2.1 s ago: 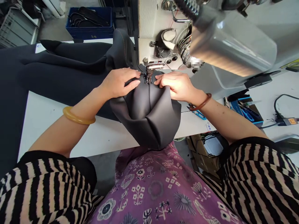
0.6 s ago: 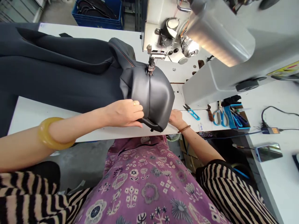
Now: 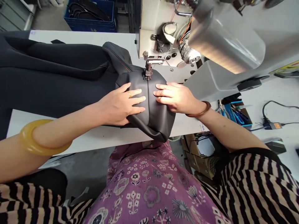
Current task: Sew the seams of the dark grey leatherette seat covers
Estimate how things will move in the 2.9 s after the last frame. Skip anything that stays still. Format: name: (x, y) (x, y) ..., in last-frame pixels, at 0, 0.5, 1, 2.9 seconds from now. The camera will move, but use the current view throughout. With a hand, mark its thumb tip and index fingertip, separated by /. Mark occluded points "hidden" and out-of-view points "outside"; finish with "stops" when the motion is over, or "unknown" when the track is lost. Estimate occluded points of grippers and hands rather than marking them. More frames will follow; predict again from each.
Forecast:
dark grey leatherette seat cover: (107, 82) (105, 76) (100, 71) (104, 91)
left hand: (130, 114)/(143, 112) (128, 109)/(138, 109) (129, 101)/(137, 101) (142, 108)/(140, 109)
right hand: (168, 99)/(159, 101) (166, 95)/(159, 100) (167, 87)/(160, 92) (150, 108)/(151, 103)

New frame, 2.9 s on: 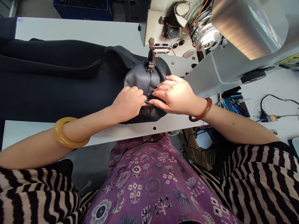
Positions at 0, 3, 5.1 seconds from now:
dark grey leatherette seat cover: (105, 84) (100, 66) (82, 55)
right hand: (153, 101)/(153, 97) (168, 88)/(165, 91) (151, 96)/(150, 104)

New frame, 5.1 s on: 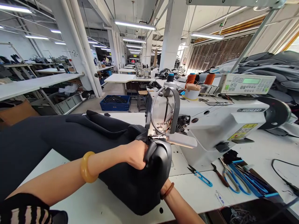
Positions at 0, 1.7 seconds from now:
dark grey leatherette seat cover: (117, 138) (113, 152)
left hand: (140, 164)/(142, 161) (150, 170)/(150, 155)
right hand: (154, 163)/(153, 172) (169, 136)/(169, 136)

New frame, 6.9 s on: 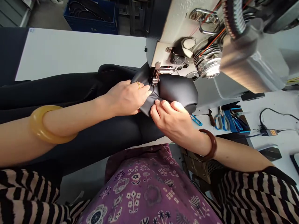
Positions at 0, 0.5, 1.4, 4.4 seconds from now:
dark grey leatherette seat cover: (110, 124) (114, 136) (117, 135) (121, 139)
right hand: (160, 112)/(157, 110) (164, 102)/(163, 109) (165, 97)/(160, 100) (153, 108)/(154, 98)

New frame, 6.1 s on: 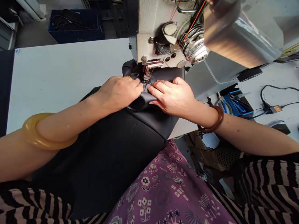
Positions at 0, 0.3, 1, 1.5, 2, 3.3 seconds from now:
dark grey leatherette seat cover: (121, 140) (121, 140) (123, 141) (125, 141) (128, 141) (126, 134)
right hand: (149, 100)/(148, 89) (149, 100)/(149, 89) (154, 95)/(148, 89) (161, 90)/(153, 92) (155, 90)/(153, 88) (160, 150)/(156, 147)

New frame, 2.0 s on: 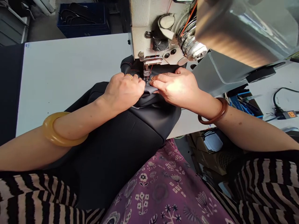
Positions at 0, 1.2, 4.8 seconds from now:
dark grey leatherette seat cover: (125, 138) (125, 131) (135, 137)
left hand: (136, 82)/(136, 88) (110, 117)/(106, 104) (160, 110)/(149, 89)
right hand: (155, 88)/(153, 86) (158, 149)/(155, 145) unknown

